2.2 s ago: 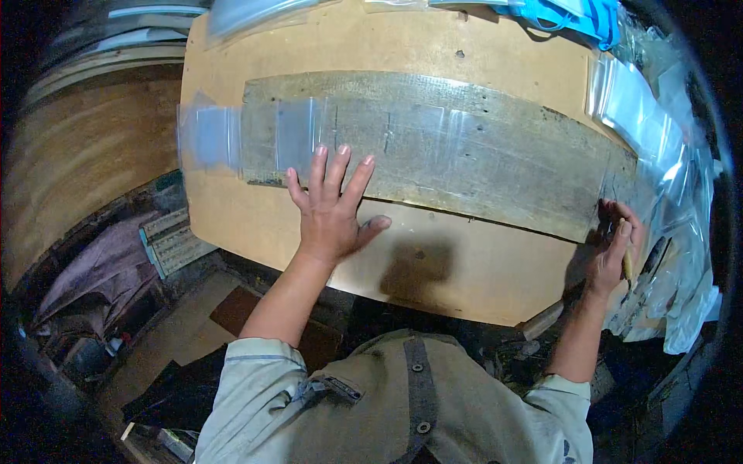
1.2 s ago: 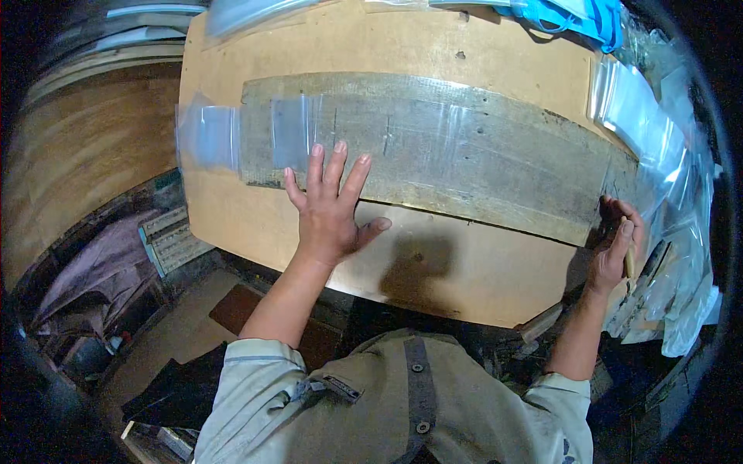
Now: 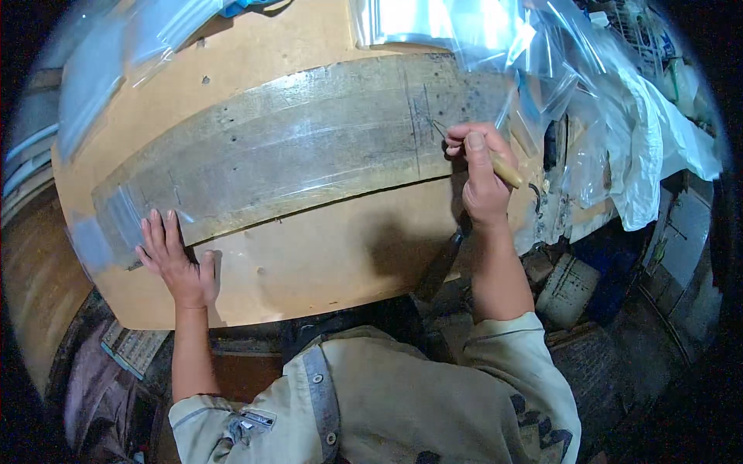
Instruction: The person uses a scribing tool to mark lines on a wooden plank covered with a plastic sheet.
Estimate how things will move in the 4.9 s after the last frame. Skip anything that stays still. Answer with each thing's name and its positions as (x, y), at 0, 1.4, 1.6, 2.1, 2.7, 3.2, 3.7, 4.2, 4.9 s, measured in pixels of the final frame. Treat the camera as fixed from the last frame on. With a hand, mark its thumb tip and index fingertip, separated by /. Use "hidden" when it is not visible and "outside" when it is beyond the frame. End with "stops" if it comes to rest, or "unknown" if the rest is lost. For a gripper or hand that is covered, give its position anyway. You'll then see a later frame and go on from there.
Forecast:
wooden-handled scribing tool: (492, 160) (472, 157) (470, 144) (494, 140) (403, 191) (532, 139) (478, 163) stops
long clear plastic strip: (284, 148) (284, 148) (280, 154) (279, 148) (278, 156) (289, 147) (242, 170) (247, 168) (247, 166)
left hand: (211, 246)/(169, 210) (211, 247)/(169, 211) (212, 246)/(170, 210) (181, 255)/(148, 228) (266, 245)/(237, 195) (233, 250)/(206, 209) (226, 255)/(194, 217) (225, 249)/(181, 221) (228, 249)/(176, 219)
right hand: (472, 131)/(454, 134) (444, 129)/(431, 133) (441, 119)/(428, 128) (467, 110)/(457, 108) (371, 171)/(373, 160) (515, 109)/(509, 102) (456, 131)/(445, 118) stops

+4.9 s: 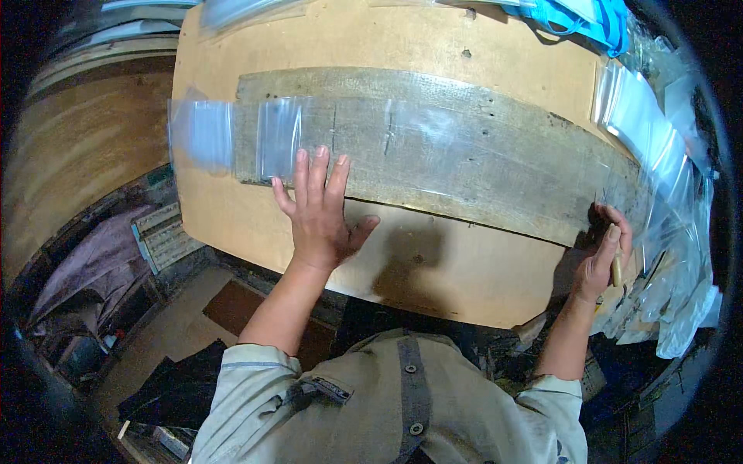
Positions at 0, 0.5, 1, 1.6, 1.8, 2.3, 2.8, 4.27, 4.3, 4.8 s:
wooden-handled scribing tool: (615, 255) (627, 261) (619, 257) (616, 251) (615, 249) (633, 249) (591, 253) (613, 248) stops
long clear plastic strip: (425, 145) (465, 153) (465, 153) (465, 153) (465, 153) (469, 149) (460, 140) (425, 139) stops
left hand: (373, 215)/(345, 159) (370, 208)/(334, 155) (355, 199)/(328, 151) (354, 200)/(325, 151) unknown
right hand: (614, 227)/(607, 209) (628, 226)/(616, 213) (618, 227)/(604, 219) (612, 221)/(599, 217) (611, 219)/(599, 215) (629, 216)/(619, 209) (580, 224)/(576, 215) (609, 214)/(598, 199) stops

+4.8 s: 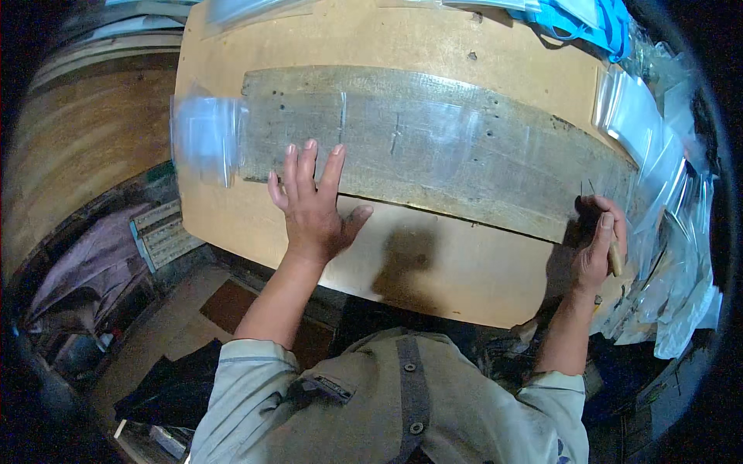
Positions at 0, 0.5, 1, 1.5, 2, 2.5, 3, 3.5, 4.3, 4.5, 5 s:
wooden-handled scribing tool: (612, 246) (613, 247) (625, 257) (618, 256) (614, 251) (625, 234) (607, 248) (611, 238) (638, 285) (624, 229) (618, 247)
long clear plastic strip: (427, 142) (437, 142) (437, 142) (437, 142) (437, 142) (443, 141) (440, 136) (454, 140) (450, 153) (436, 150) (418, 142)
left hand: (368, 205)/(339, 150) (371, 202)/(338, 147) (358, 196)/(323, 144) (351, 193)/(319, 142) (352, 194)/(317, 142) (353, 194)/(319, 142) (265, 183)/(246, 149) (467, 242)/(482, 186) (389, 224)/(396, 177) (384, 225)/(381, 173) (373, 204)/(335, 150)
right hand: (606, 213)/(596, 198) (609, 214)/(599, 200) (627, 226)/(612, 216) (613, 226)/(602, 221) (608, 221)/(597, 215) (618, 208)/(604, 207) (600, 218)/(593, 213) (608, 208)/(599, 201) (650, 243)/(652, 225) (617, 204)/(613, 191) (612, 216)/(606, 201)

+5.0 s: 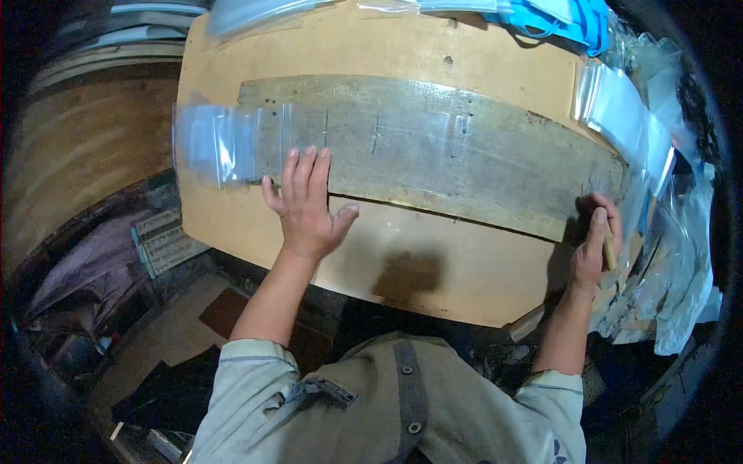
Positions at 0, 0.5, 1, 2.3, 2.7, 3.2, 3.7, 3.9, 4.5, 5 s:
wooden-handled scribing tool: (607, 241) (609, 244) (608, 244) (606, 248) (606, 247) (610, 234) (599, 242) (583, 240) (599, 242) (599, 245)
long clear plastic strip: (412, 148) (421, 151) (423, 152) (423, 152) (423, 152) (432, 153) (431, 151) (437, 151) (417, 148) (418, 149)
left hand: (361, 204)/(326, 154) (359, 200)/(328, 148) (358, 199)/(326, 148) (342, 188)/(309, 141) (338, 187)/(310, 142) unknown
right hand: (600, 210)/(594, 196) (603, 211)/(595, 197) (602, 211)/(594, 197) (594, 218)/(586, 213) (595, 216)/(586, 212) (604, 207)/(590, 205) (588, 211)/(580, 207) (574, 212)/(568, 207) (589, 209)/(579, 202) (592, 212)/(582, 203)

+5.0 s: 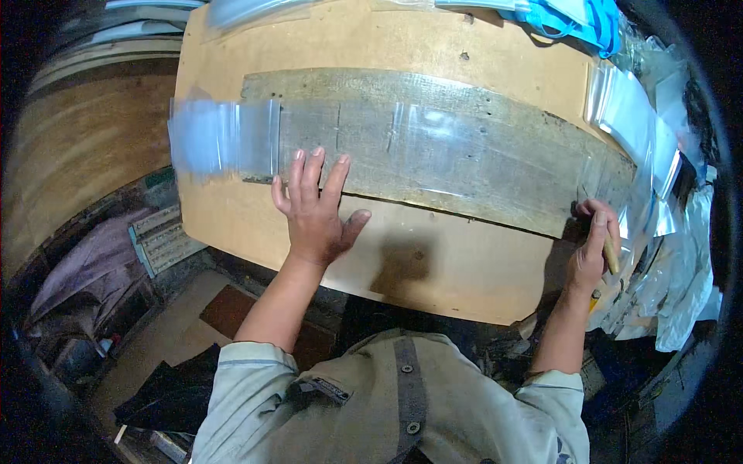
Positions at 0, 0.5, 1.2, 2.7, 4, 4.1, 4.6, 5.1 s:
wooden-handled scribing tool: (607, 244) (607, 245) (622, 245) (614, 221) (544, 292) (549, 288) (630, 286) (604, 228)
long clear plastic strip: (424, 145) (424, 146) (468, 151) (482, 157) (416, 126) (414, 123) (435, 137) (452, 153)
right hand: (601, 212)/(590, 202) (602, 212)/(590, 203) (619, 212)/(604, 207) (607, 196)/(591, 199) (532, 281)/(535, 274) (536, 277)/(538, 271) (635, 260)/(619, 243) (607, 204)/(594, 192)

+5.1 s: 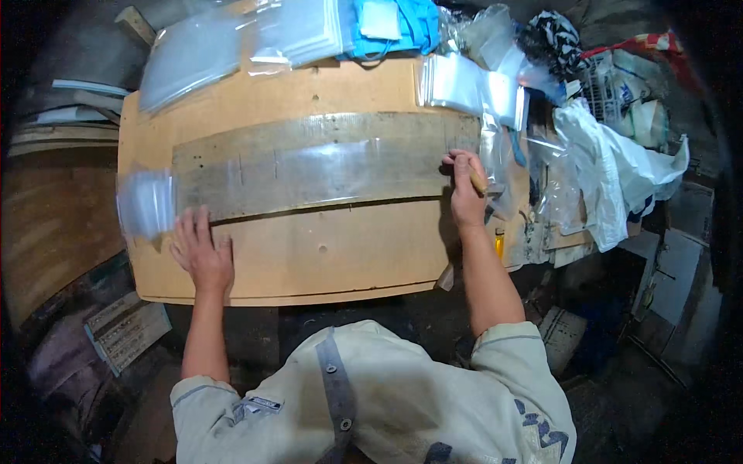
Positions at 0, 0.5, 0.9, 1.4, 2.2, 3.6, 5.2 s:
wooden-handled scribing tool: (472, 175) (484, 180) (489, 175) (489, 174) (486, 176) (497, 175) (490, 171)
long clear plastic strip: (331, 169) (350, 169) (322, 169) (309, 174) (311, 172) (359, 164) (359, 164)
left hand: (228, 234)/(203, 207) (349, 222)/(346, 179) (285, 227)/(270, 191) (275, 225)/(243, 192) (271, 223)/(238, 189) (260, 215)/(229, 184) (255, 215)/(224, 184)
right hand: (464, 155)/(454, 154) (468, 159)/(462, 156) (475, 155)/(465, 150) (478, 155)/(465, 149) (478, 157)/(462, 150) (484, 154)/(477, 158) (470, 155)/(467, 164)

